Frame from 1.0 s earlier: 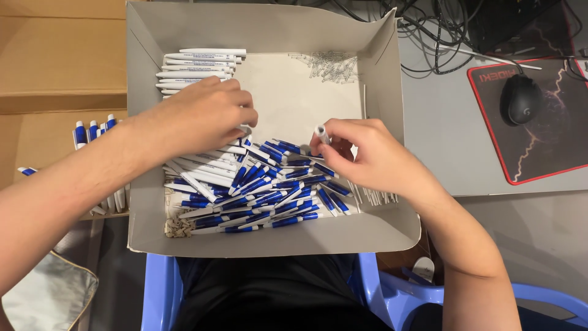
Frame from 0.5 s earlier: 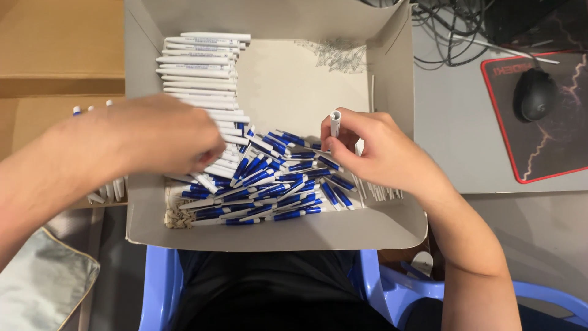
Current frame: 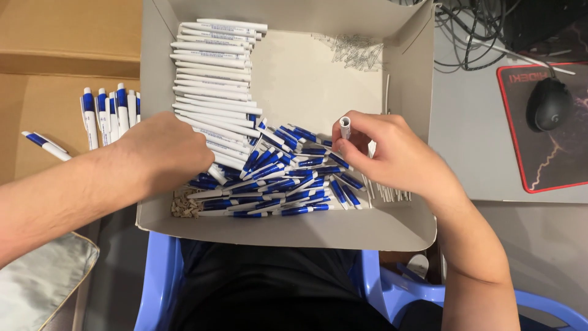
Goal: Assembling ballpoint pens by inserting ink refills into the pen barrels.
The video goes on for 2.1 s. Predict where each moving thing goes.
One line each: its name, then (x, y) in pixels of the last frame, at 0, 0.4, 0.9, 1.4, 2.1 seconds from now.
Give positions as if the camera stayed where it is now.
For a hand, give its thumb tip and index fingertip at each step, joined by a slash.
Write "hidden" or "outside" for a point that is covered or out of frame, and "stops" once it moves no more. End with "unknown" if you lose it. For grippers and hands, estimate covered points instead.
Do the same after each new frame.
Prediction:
white pen barrel: (345, 128) (346, 129) (345, 129) (340, 131) (335, 141)
left hand: (181, 155)/(174, 170) (184, 161)/(175, 176) (182, 166)/(174, 179) (194, 145)/(173, 157) (315, 114)/(308, 119)
right hand: (341, 143)/(336, 147) (342, 144)/(339, 147) (343, 144)/(340, 148) (337, 145)/(347, 152) (335, 155)/(359, 161)

